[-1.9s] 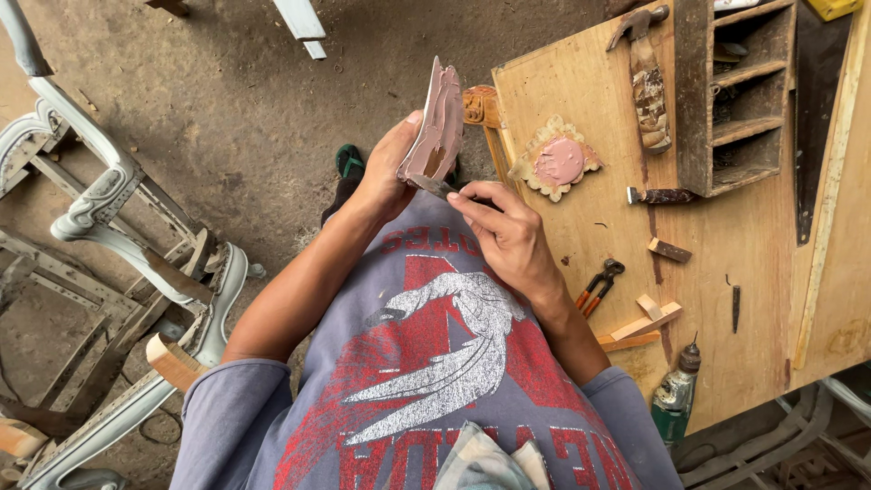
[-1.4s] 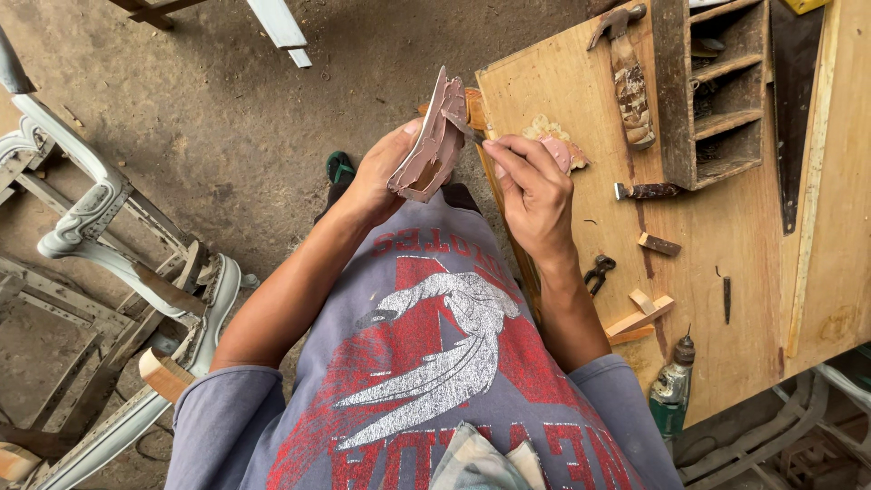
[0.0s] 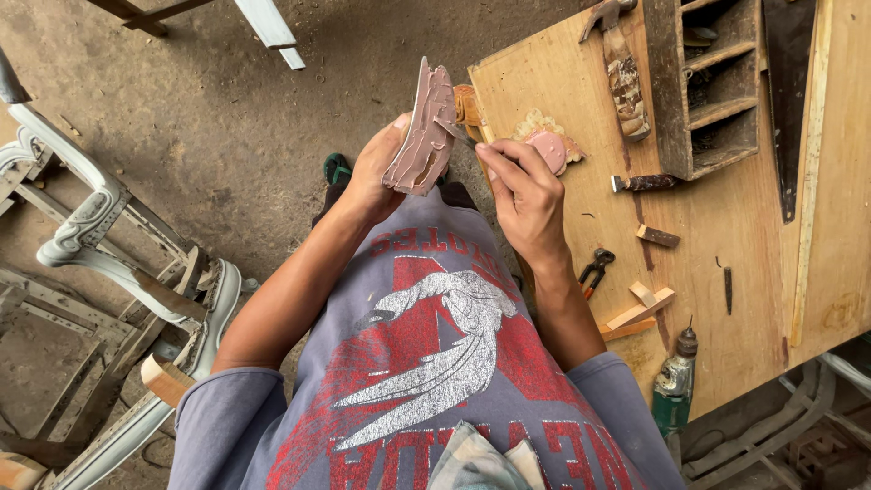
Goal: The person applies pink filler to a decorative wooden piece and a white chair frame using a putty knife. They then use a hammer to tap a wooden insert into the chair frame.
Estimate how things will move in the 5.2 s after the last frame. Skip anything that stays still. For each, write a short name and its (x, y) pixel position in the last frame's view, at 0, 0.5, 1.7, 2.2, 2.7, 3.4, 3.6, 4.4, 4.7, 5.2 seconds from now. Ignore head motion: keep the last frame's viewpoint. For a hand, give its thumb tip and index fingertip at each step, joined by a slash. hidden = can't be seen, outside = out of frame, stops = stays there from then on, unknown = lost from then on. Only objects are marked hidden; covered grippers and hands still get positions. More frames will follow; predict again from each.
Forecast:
curved wooden piece coated with pink filler: (423, 129) (415, 119) (422, 115) (422, 118) (408, 110) (410, 111) (409, 106) (396, 100) (386, 97) (390, 123)
putty knife: (460, 135) (440, 172) (450, 175) (457, 165) (436, 190) (463, 171) (460, 182) (450, 186) (454, 186) (560, 175)
left hand: (401, 119)/(434, 125) (387, 112)/(419, 115) (392, 109)/(434, 107) (391, 109)/(436, 106) (376, 107)/(413, 91) (394, 117)/(410, 80) (391, 115)/(404, 75) (379, 110)/(384, 70) (367, 108)/(375, 69) (376, 140)/(393, 97)
right hand: (495, 171)/(485, 149) (468, 203)/(456, 182) (475, 208)/(465, 186) (487, 198)/(480, 178) (466, 222)/(457, 202) (491, 209)/(487, 188) (479, 215)/(475, 191) (467, 220)/(464, 200) (472, 222)/(468, 203) (562, 194)/(572, 175)

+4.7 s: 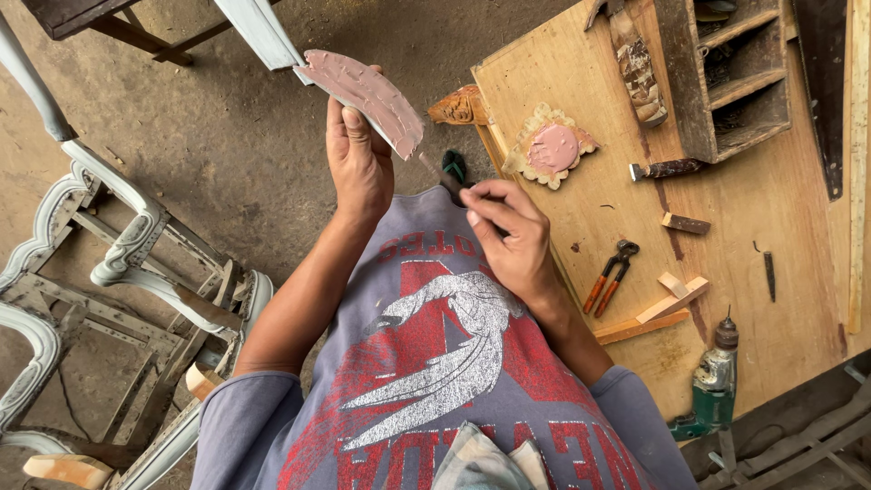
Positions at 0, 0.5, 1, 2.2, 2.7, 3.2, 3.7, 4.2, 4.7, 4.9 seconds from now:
curved wooden piece coated with pink filler: (367, 99) (376, 124) (378, 132) (372, 121) (383, 158) (354, 148) (361, 144) (376, 153) (367, 136) (350, 135)
putty knife: (444, 178) (564, 150) (572, 171) (516, 175) (457, 198) (387, 189) (384, 187) (387, 168) (403, 195) (463, 193)
left hand: (348, 113)/(354, 74) (360, 144)/(377, 99) (364, 152)/(382, 109) (349, 139)/(388, 105) (346, 166)/(396, 142) (315, 159)/(377, 126) (324, 152)/(377, 119) (342, 160)/(383, 127) (334, 148)/(372, 115) (319, 144)/(358, 114)
right hand: (468, 212)/(461, 193) (568, 170)/(577, 148) (574, 190)/(584, 171) (536, 192)/(535, 177) (483, 193)/(482, 181) (452, 204)/(437, 189) (464, 204)/(439, 188) (465, 193)/(449, 177) (458, 221)/(444, 207) (504, 204)/(500, 192)

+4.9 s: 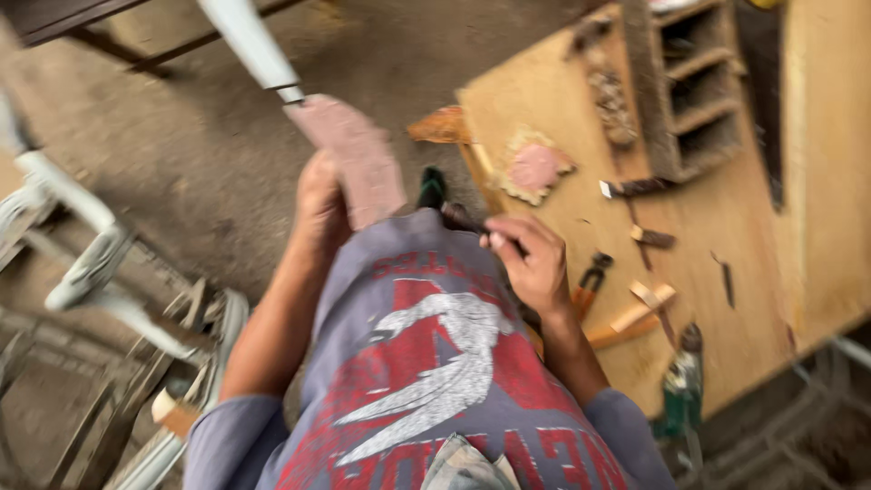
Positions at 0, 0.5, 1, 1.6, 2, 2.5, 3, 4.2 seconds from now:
curved wooden piece coated with pink filler: (354, 157) (383, 152) (416, 159) (417, 177) (333, 196) outside hidden outside
putty knife: (465, 220) (558, 201) (573, 215) (573, 215) (573, 215) (573, 215) hidden hidden
left hand: (325, 164)/(361, 137) (354, 162)/(375, 137) (379, 166)/(394, 139) (393, 176)/(399, 154) (324, 204)/(315, 148) outside outside outside
right hand: (496, 231)/(492, 219) (555, 210)/(560, 196) (560, 213)/(567, 212) (616, 174)/(640, 158) (580, 127)/(602, 98) (467, 39)/outside outside outside

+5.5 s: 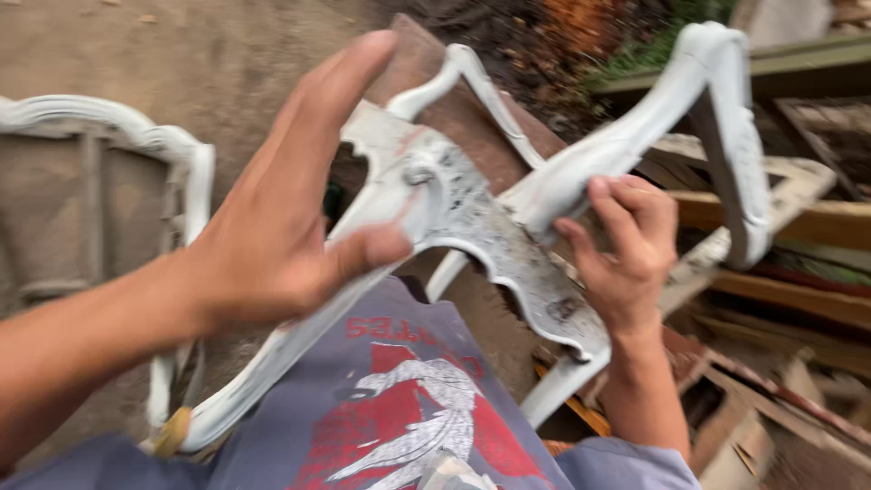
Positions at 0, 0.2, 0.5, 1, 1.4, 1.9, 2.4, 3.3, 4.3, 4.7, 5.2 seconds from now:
curved wooden piece coated with pink filler: (572, 177) (561, 191) (560, 196) (554, 181) (550, 169) (545, 153) (517, 175) (536, 199) (535, 191) (539, 188) (541, 188)
left hand: (408, 246)/(378, 38) (242, 141)/(362, 12) (152, 82)/(426, 11) (330, 13)/outside (442, 12)/outside (499, 100)/(485, 89) (498, 179)/(492, 144) (492, 198)/(494, 194) (495, 206)/(494, 191) (509, 209)/(523, 164) (505, 202)/(518, 158)
right hand: (559, 222)/(591, 184) (556, 224)/(588, 191) (538, 234)/(573, 192) (372, 324)/(427, 233) (401, 333)/(476, 227) (544, 231)/(582, 186) (513, 217)/(536, 170) (518, 242)/(548, 201) (514, 245)/(548, 201) (513, 248)/(540, 207) (509, 245)/(531, 204)

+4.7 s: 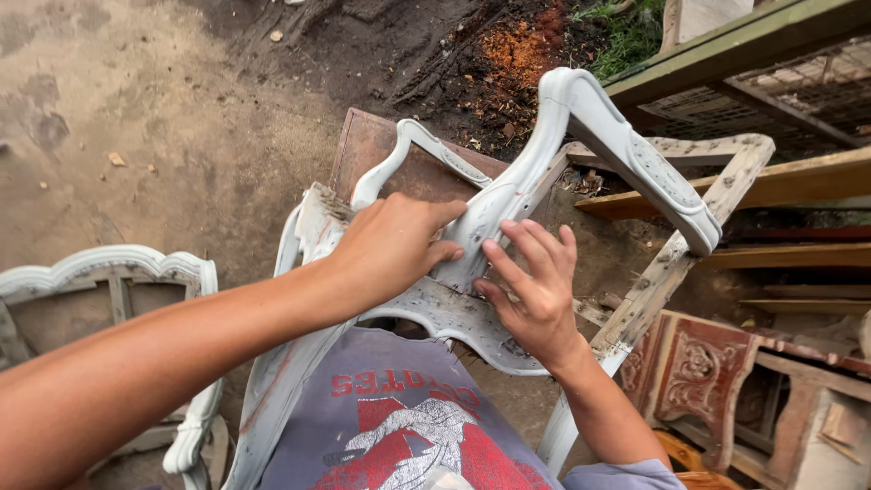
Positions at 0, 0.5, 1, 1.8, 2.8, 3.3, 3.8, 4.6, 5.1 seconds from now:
curved wooden piece coated with pink filler: (479, 229) (480, 228) (473, 234) (470, 234) (685, 400) hidden hidden hidden hidden
left hand: (459, 253)/(462, 209) (454, 248)/(457, 204) (451, 244)/(462, 203) (453, 243)/(465, 203) outside outside outside outside outside
right hand: (478, 283)/(488, 243) (473, 281)/(480, 242) (474, 280)/(480, 240) (475, 280)/(481, 240) outside outside outside outside outside

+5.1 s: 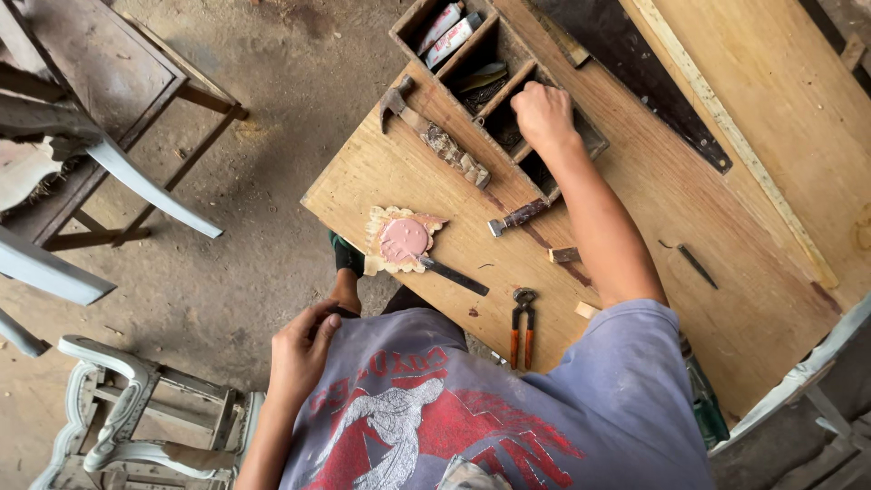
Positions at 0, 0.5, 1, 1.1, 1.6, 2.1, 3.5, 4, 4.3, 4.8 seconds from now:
claw hammer with wrapped handle: (435, 136) (435, 136) (435, 136) (435, 136) (435, 136) (435, 136) (435, 136) (435, 136) (421, 118) (251, 190)
small nails: hidden hidden hidden (522, 97) (453, 174) (375, 261) (404, 254) (269, 312) (182, 350) (24, 418)
left hand: (338, 318)/(333, 302) (340, 316)/(336, 298) (336, 307)/(333, 292) (341, 301)/(339, 285) (411, 247)/(406, 223) (374, 269)/(371, 258) (414, 260)/(407, 250) (327, 299)/(332, 287) (283, 311)/(292, 307) (2, 422)/(22, 411)
right hand: (525, 99)/(519, 105) (518, 96)/(517, 102) (526, 88)/(529, 88) (528, 85)/(529, 82) (414, 242)/(419, 237) (515, 104)/(510, 96) (409, 258)/(408, 249) (442, 168)/(444, 127) (434, 143)/(444, 107) (281, 238)/(273, 210)

